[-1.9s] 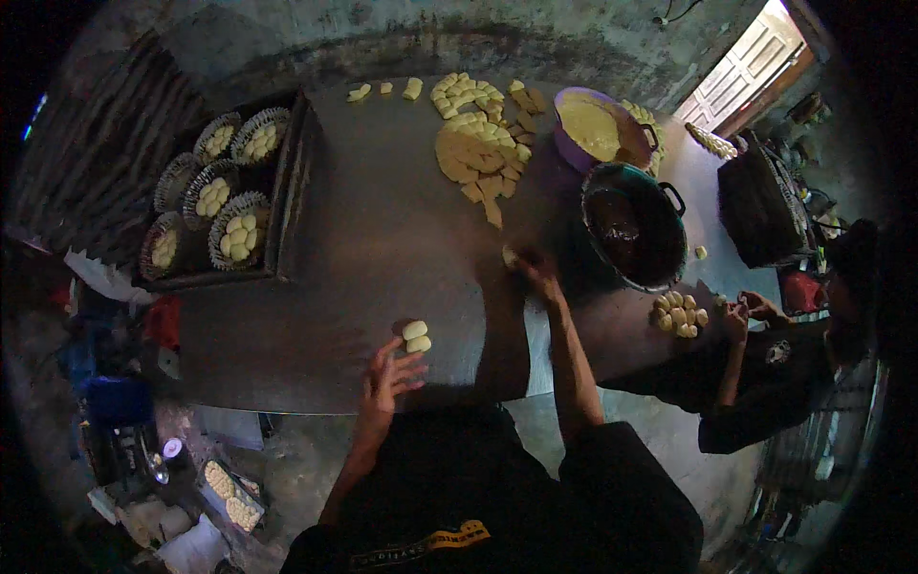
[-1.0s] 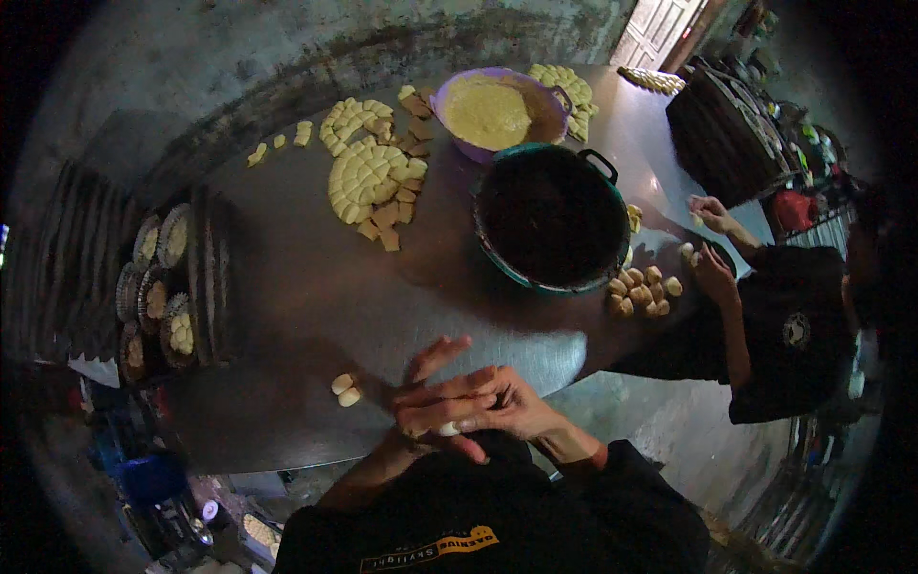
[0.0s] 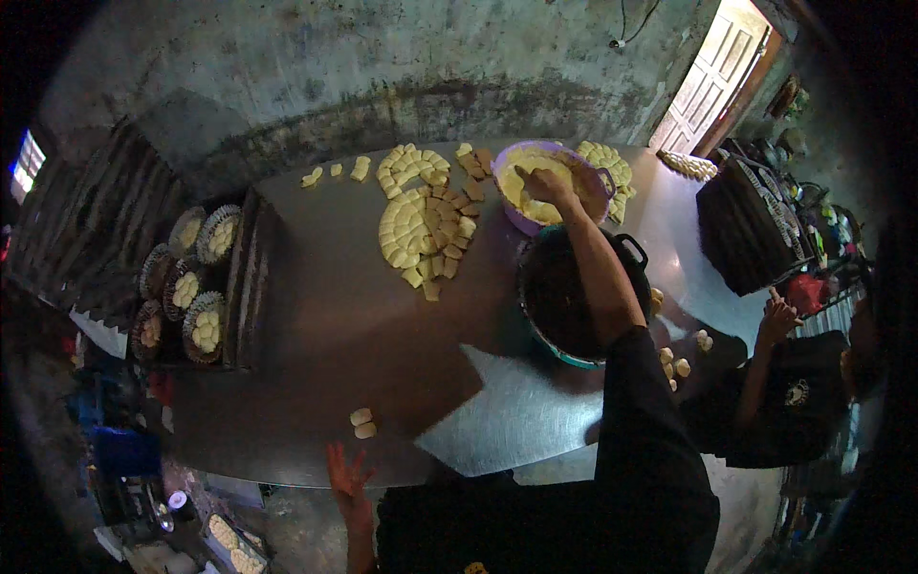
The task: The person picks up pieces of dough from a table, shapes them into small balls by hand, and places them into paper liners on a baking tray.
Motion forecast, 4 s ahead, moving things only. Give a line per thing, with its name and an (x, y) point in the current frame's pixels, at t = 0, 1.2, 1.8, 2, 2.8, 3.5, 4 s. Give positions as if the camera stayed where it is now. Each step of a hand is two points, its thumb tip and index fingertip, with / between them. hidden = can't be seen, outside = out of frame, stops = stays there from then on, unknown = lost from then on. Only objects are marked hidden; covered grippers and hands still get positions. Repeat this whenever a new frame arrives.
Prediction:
pale dough piece: (524, 184) (355, 436) (381, 443) (391, 440) (407, 461) (349, 417) hidden
left hand: (349, 476)/(328, 445) (367, 441)/(366, 423) (388, 444)/(387, 424) (400, 439)/(396, 425) (414, 458)/(406, 434) (314, 437)/(296, 419) (366, 425)/(354, 410)
right hand: (511, 178)/(526, 188) (380, 433)/(366, 410) (402, 441)/(406, 434) (415, 434)/(411, 423) (411, 456)/(396, 443) (368, 422)/(348, 416) (377, 426)/(362, 399)

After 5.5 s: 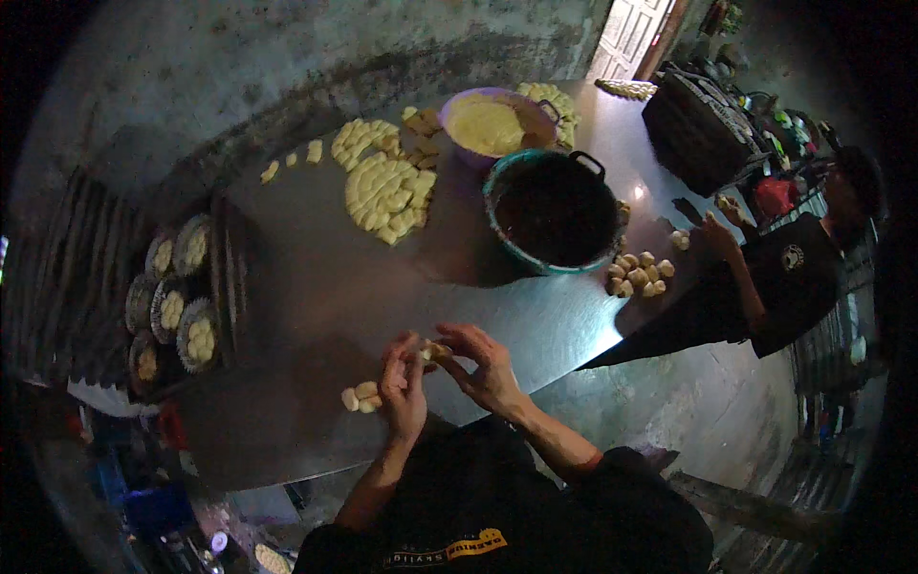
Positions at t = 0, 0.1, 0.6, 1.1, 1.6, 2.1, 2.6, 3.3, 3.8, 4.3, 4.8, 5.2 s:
pale dough piece: (432, 352) (457, 350) (471, 404) (468, 144) (466, 136) (376, 389) (386, 392) (415, 399) (444, 400) (413, 433) (351, 378) (355, 379)
left hand: (423, 361)/(415, 342) (460, 361)/(446, 337) (500, 402)/(430, 333) (391, 442)/(331, 425) (351, 439)/(320, 418) (366, 387)/(371, 370) (398, 392)/(395, 380) (417, 395)/(415, 386) (439, 391)/(443, 377) (413, 422)/(413, 407) (357, 398)/(338, 385) (349, 407)/(330, 390)
right hand: (442, 361)/(438, 339) (461, 361)/(456, 342) (482, 392)/(464, 401) (458, 135)/(468, 142) (455, 130)/(467, 132) (373, 350)/(381, 356) (419, 400)/(388, 370) (445, 390)/(434, 379) (467, 400)/(454, 392) (439, 442)/(412, 431) (358, 374)/(349, 367) (384, 281)/(383, 269)

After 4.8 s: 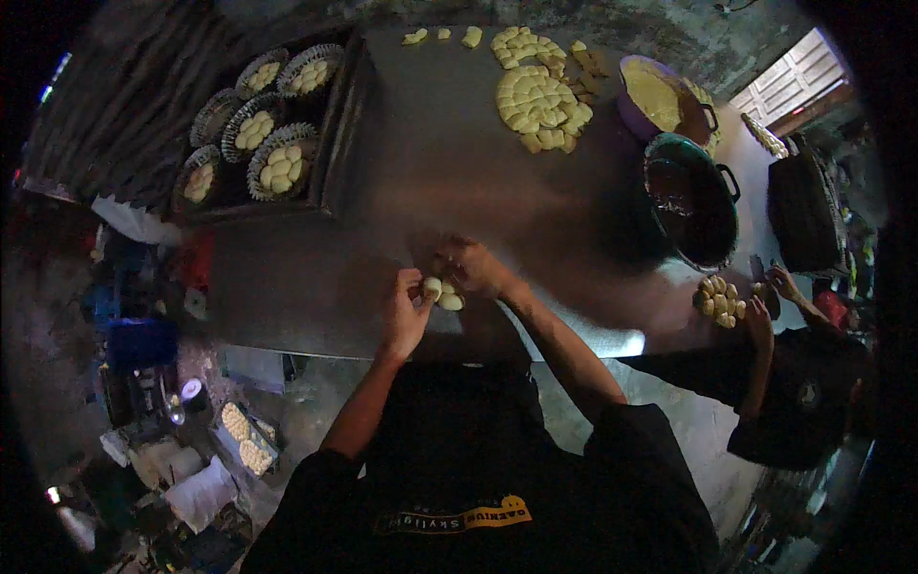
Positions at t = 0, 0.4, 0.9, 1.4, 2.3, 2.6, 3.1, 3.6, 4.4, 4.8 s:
pale dough piece: hidden (516, 182) (529, 185) (574, 274) (648, 96) (620, 93) (628, 91) (493, 289) (485, 338) (514, 323)
left hand: (432, 292)/(417, 271) (422, 299)/(408, 273) (408, 299)/(405, 280) (544, 282)/(549, 267) (566, 275)/(507, 224) (446, 345)/(415, 320) (494, 284)/(497, 257) (480, 298)/(481, 281) (479, 326)/(487, 313) (502, 303)/(509, 295)
right hand: (445, 267)/(438, 256) (504, 186)/(507, 174) (524, 188)/(530, 181) (556, 294)/(567, 272) (639, 100)/(634, 101) (617, 92)/(611, 86) (617, 97)/(612, 91) (517, 279)/(505, 276) (498, 358)/(503, 339) (536, 327)/(532, 307)

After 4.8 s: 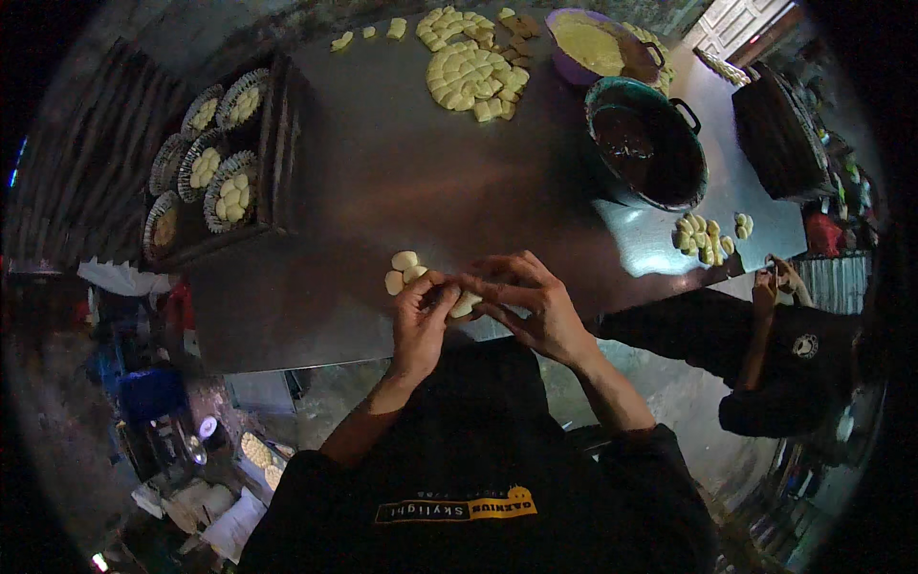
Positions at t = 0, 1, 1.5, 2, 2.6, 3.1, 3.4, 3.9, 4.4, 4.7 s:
pale dough piece: (462, 301) (442, 315) (420, 258) stops
pale dough piece: hidden hidden hidden (495, 103) (480, 234) (584, 271) (570, 225) (580, 264) (576, 48) (575, 72)
left hand: (454, 283)/(461, 274) (429, 303)/(429, 293) (411, 258)/(408, 239) (362, 312)/(354, 291) (432, 289)/(436, 279) (519, 217)/(522, 207) (565, 241)/(565, 229) (608, 300)/(602, 250) (542, 239)/(431, 182) (468, 288)/(381, 265)
right hand: (491, 301)/(481, 282) (466, 325)/(446, 308) (429, 261)/(432, 251) (480, 114)/(485, 106) (482, 258)/(482, 242) (586, 292)/(593, 266) (589, 251)/(594, 216) (581, 270)/(568, 266) (573, 39)/(571, 47) (566, 66)/(567, 62)

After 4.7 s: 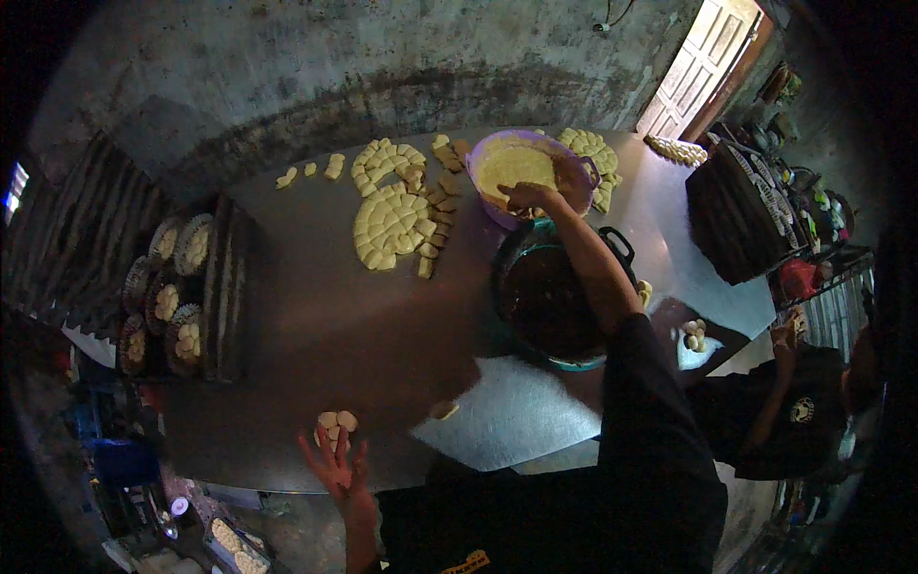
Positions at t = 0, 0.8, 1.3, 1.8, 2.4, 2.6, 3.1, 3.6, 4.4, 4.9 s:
shaped dough ball: (337, 434) (337, 434) (337, 434) (337, 434) (337, 434) (337, 434) (337, 434) (342, 431) (195, 372) (127, 329)
shaped dough ball: (338, 446) (338, 446) (338, 446) (338, 446) (338, 446) (338, 446) (338, 446) (342, 442) (202, 384) (134, 341)
pale dough piece: (320, 438) (320, 438) (320, 438) (320, 438) (320, 438) (320, 438) (320, 438) (326, 441) (187, 380) (123, 337)
pale dough piece: (327, 420) (327, 420) (327, 420) (327, 420) (327, 420) (327, 420) (327, 420) hidden hidden (116, 323)
pale dough piece: (347, 420) (347, 420) (347, 420) (347, 420) (347, 420) (347, 420) (347, 420) (351, 418) (194, 357) (124, 313)
pale dough piece: (508, 198) (358, 332) (284, 449) (279, 501) (325, 479) (339, 470) (342, 483) (352, 441) (202, 364) (143, 318)
left hand: (364, 465)/(300, 433) (334, 448)/(323, 416) (318, 453)/(314, 436) (304, 477)/(310, 464) (333, 452)/(351, 447) (349, 455)/(363, 439) (357, 455)/(369, 448) (348, 401)/(359, 391) (246, 453)/(260, 442) (239, 517)/(245, 503)
right hand: (497, 195)/(501, 188) (378, 306)/(384, 308) (326, 448)/(309, 422) (322, 499)/(315, 485) (363, 465)/(352, 451) (377, 466)/(367, 455) (383, 495)/(363, 479) (369, 428)/(381, 419) (340, 405)/(344, 385) (131, 270)/(138, 296)

